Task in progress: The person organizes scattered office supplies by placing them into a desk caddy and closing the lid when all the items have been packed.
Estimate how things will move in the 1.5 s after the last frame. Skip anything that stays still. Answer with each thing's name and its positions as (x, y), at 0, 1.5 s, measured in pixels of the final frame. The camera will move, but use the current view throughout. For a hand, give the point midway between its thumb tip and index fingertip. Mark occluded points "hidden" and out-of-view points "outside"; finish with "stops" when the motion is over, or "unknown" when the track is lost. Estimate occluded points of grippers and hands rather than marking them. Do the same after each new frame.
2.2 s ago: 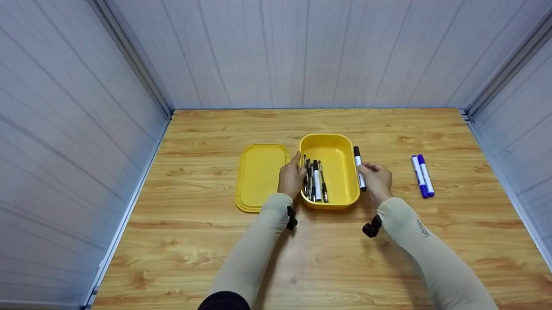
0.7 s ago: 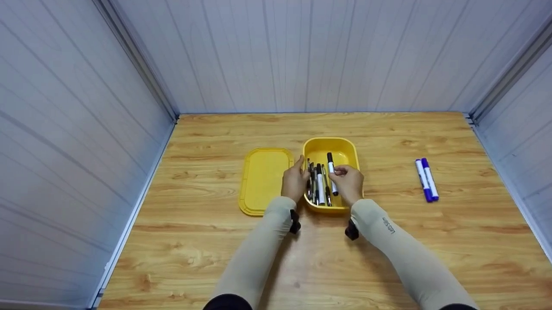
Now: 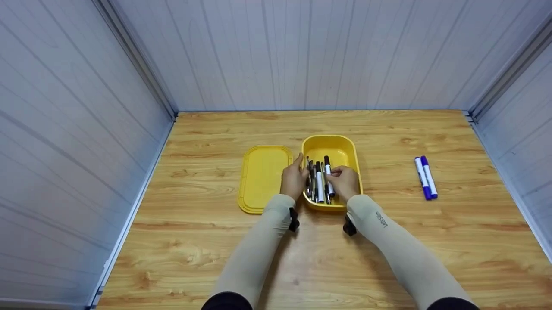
right hand: (325, 173) (353, 145)

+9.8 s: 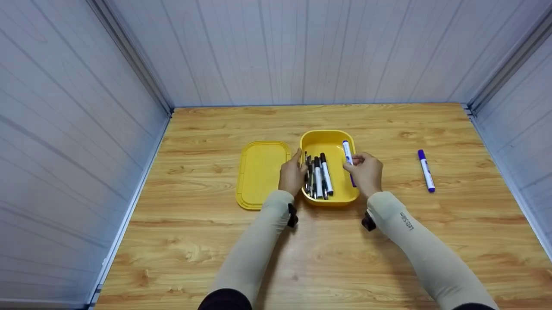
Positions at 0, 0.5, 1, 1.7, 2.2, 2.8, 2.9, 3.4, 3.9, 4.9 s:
white marker with blue cap: (350, 164) (341, 165) (335, 166) (331, 168) (331, 169) (330, 171) (330, 171) (330, 170) (335, 171) (344, 172)
right hand: (345, 160) (335, 162) (330, 164) (327, 166) (327, 168) (327, 173) (327, 173) (326, 172) (328, 159) (423, 152)

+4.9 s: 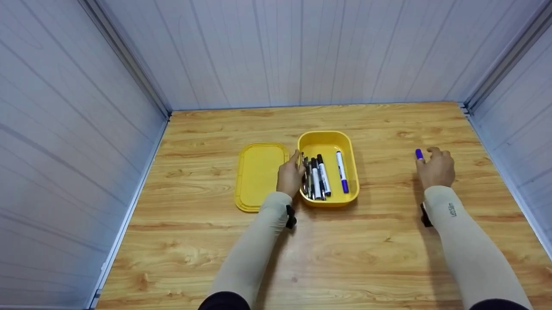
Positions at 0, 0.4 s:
right hand: (420, 152) (421, 164)

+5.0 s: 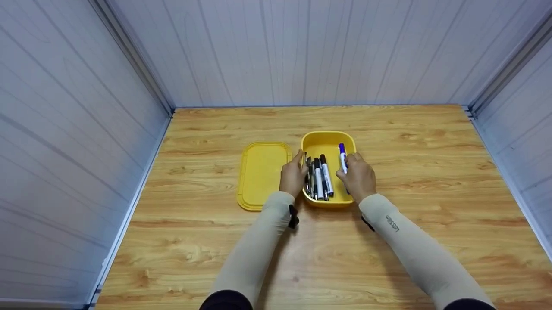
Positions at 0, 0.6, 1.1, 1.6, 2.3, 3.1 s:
right hand: (340, 166) (339, 170) (340, 172) (340, 175) (344, 156) (353, 153)

